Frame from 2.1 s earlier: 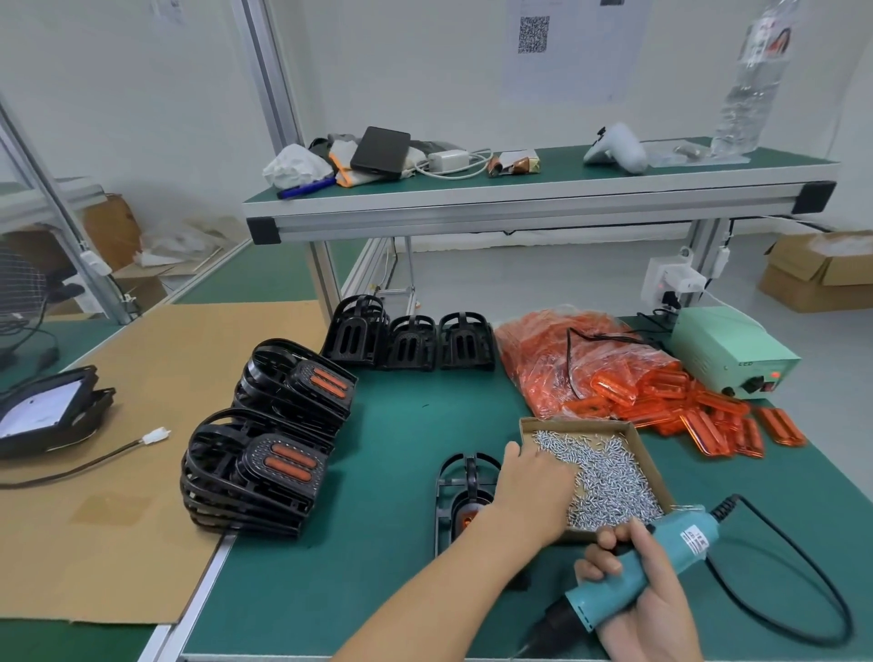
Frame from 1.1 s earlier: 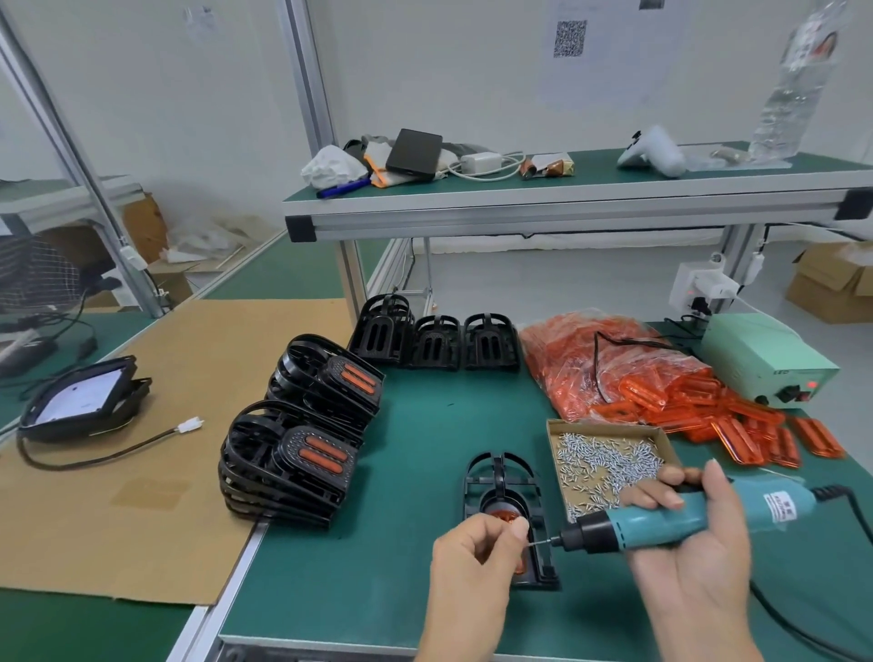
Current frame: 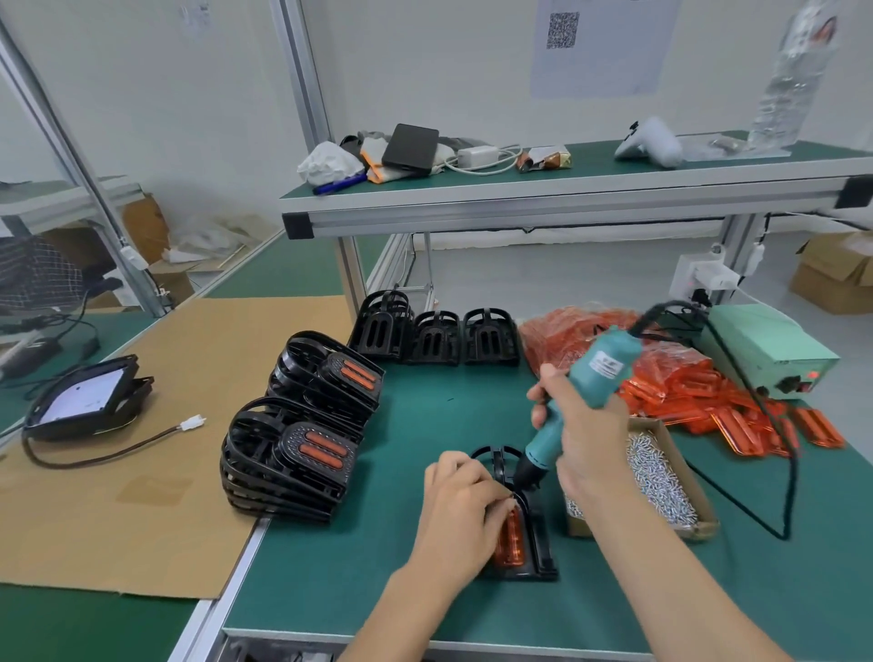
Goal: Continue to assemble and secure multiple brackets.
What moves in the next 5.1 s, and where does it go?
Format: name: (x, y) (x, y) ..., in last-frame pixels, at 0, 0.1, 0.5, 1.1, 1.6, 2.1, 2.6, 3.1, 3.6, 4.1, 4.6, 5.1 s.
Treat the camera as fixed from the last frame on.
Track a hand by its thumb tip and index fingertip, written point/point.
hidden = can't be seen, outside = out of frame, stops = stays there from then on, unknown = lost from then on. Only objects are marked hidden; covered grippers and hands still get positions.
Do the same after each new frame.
teal electric screwdriver: (578, 405) (556, 404) (536, 406) (498, 412) (500, 414) (505, 416) (523, 420) (619, 404) (696, 576) (695, 575) (692, 569) (667, 546)
left hand: (515, 499)/(512, 499) (517, 497)/(513, 502) (511, 500)/(507, 504) (506, 507)/(502, 507) (527, 573)/(522, 556) (527, 576)/(522, 556) (530, 579)/(523, 556) (524, 557)/(522, 548) (589, 484)/(587, 487) (608, 474)/(606, 485) (498, 541)/(488, 538) (488, 556)/(493, 548)
right hand: (540, 369)/(552, 379) (517, 370)/(523, 382) (500, 379)/(506, 395) (456, 398)/(466, 419) (457, 401)/(468, 425) (460, 408)/(470, 430) (482, 408)/(486, 420) (624, 354)/(618, 365) (736, 523)/(723, 538) (736, 525)/(717, 534) (715, 514)/(706, 532) (693, 488)/(683, 504)

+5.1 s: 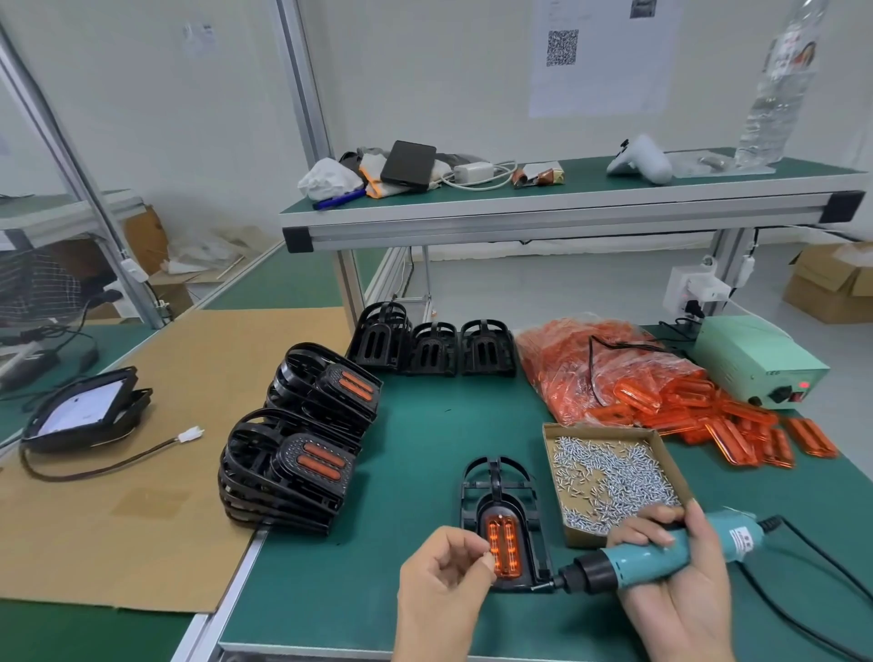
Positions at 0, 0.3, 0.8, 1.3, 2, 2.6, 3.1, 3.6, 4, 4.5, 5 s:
teal electric screwdriver: (662, 556) (656, 538) (654, 526) (649, 525) (638, 509) (567, 470) (536, 459) (497, 466) (494, 468) (502, 471) (542, 456)
small silver screw: (490, 557) (509, 569) (521, 562) (520, 564) (517, 562) hidden hidden hidden hidden hidden hidden
left hand: (485, 567)/(490, 559) (496, 571)/(509, 558) (508, 573)/(527, 567) (505, 571)/(524, 562) (508, 570)/(524, 560) (518, 588)/(511, 573) (515, 580)/(510, 566) (503, 584)/(501, 573) (508, 589)/(503, 573) (514, 593)/(506, 572) (514, 591)/(508, 566)
right hand: (687, 498)/(677, 514) (680, 484)/(670, 499) (670, 469)/(662, 485) (664, 470)/(656, 485) (639, 453)/(639, 470) (521, 438)/(536, 452) (491, 429)/(499, 449) (447, 453)/(457, 474) (449, 454)/(459, 477) (458, 457)/(474, 491) (499, 442)/(507, 451)

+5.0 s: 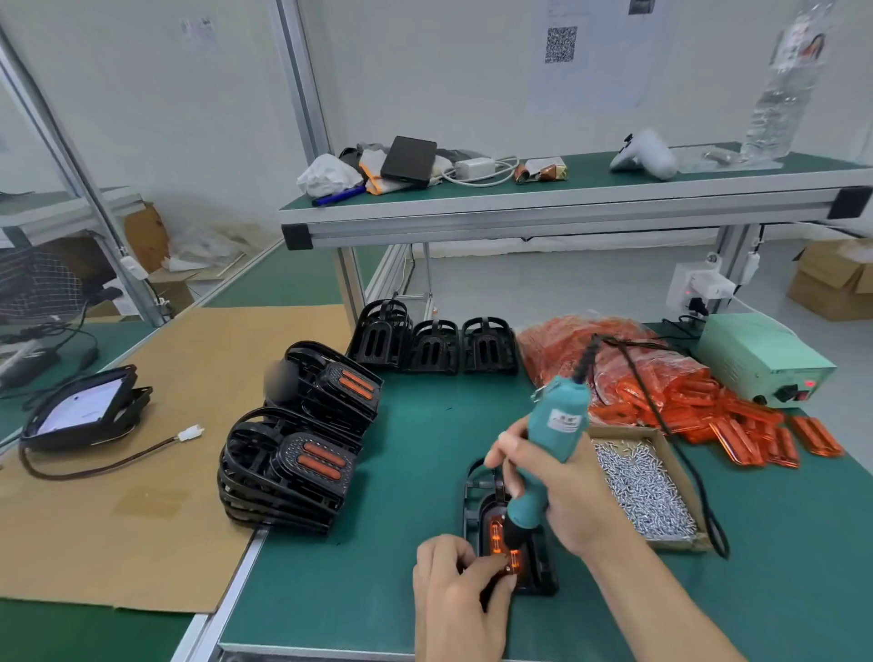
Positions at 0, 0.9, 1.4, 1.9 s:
teal electric screwdriver: (544, 457) (678, 588) stops
black plastic bracket: (506, 527) (506, 516) (464, 499) (426, 511)
left hand: (516, 592)/(510, 566) (574, 561)/(507, 513) (475, 503)/(459, 488) (397, 488)/(374, 527)
right hand: (501, 443)/(509, 452) (693, 527)/(687, 541) (701, 528)/(691, 542) (659, 520)/(609, 499)

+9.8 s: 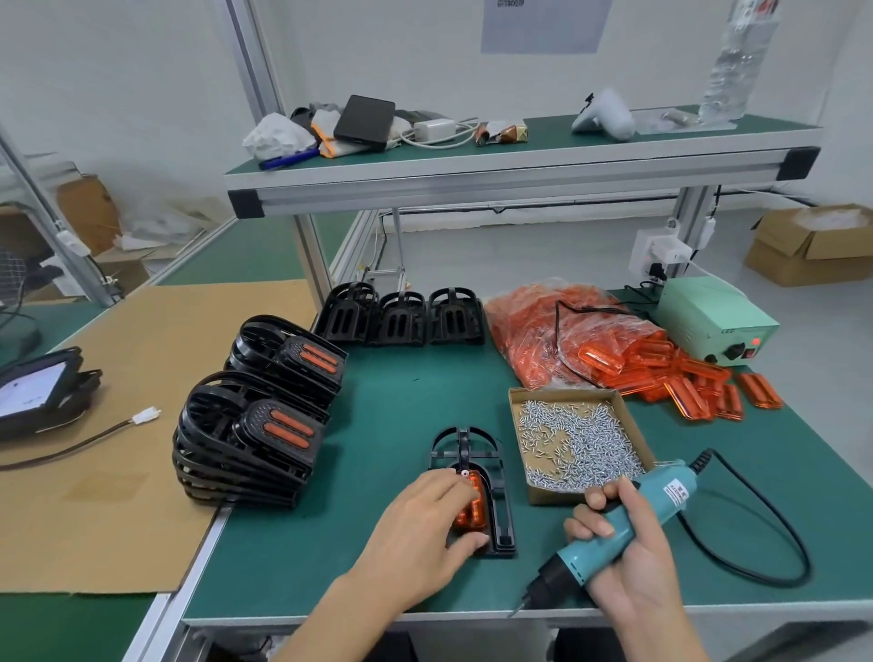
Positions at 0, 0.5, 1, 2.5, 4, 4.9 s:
orange reflector insert: (471, 502) (468, 497) (470, 499) (469, 514) (453, 500) (469, 497)
left hand: (487, 533)/(478, 500) (471, 520)/(468, 507) (472, 467)/(468, 466) (470, 475)/(471, 477) (446, 494)/(444, 483) (485, 544)/(478, 534)

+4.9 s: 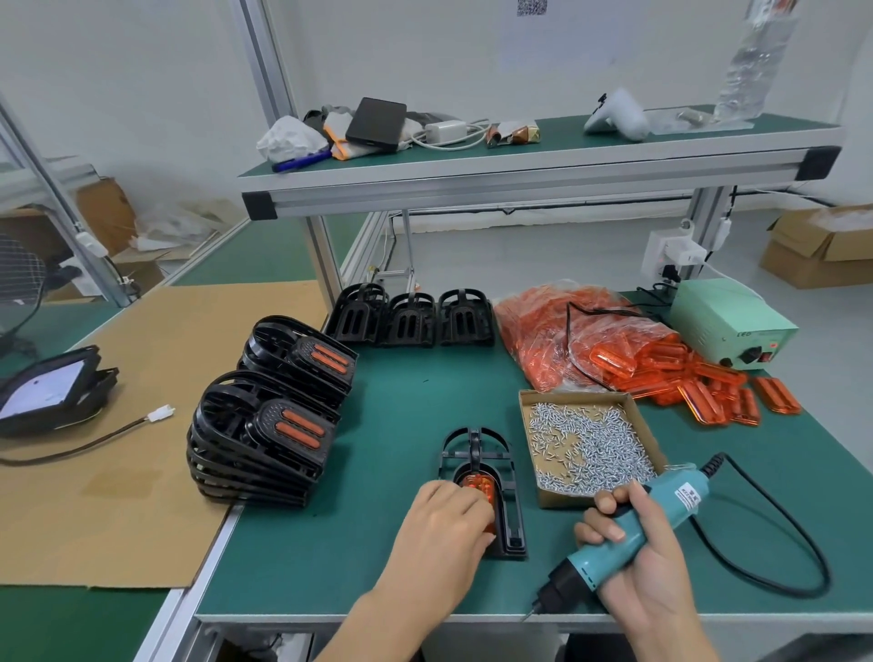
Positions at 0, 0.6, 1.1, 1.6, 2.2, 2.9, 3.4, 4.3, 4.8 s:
teal electric screwdriver: (626, 536) (626, 538) (625, 538) (625, 537) (623, 538) (627, 541) (627, 540) (595, 449) (595, 451)
small silver screw: hidden hidden hidden hidden hidden hidden (570, 441) (470, 496) (474, 496)
left hand: (495, 547)/(488, 537) (493, 565)/(494, 551) (486, 523)/(494, 506) (481, 531)/(481, 527) (535, 453)/(531, 456) (575, 459)/(585, 455) (567, 438)/(569, 452) (461, 492)/(473, 511) (466, 489)/(479, 512)
right hand: (624, 482)/(621, 498) (625, 481)/(622, 498) (624, 482)/(621, 498) (624, 482)/(621, 498) (625, 483)/(620, 498) (627, 484)/(619, 498) (629, 483)/(621, 498) (607, 393)/(602, 410) (605, 394)/(601, 410)

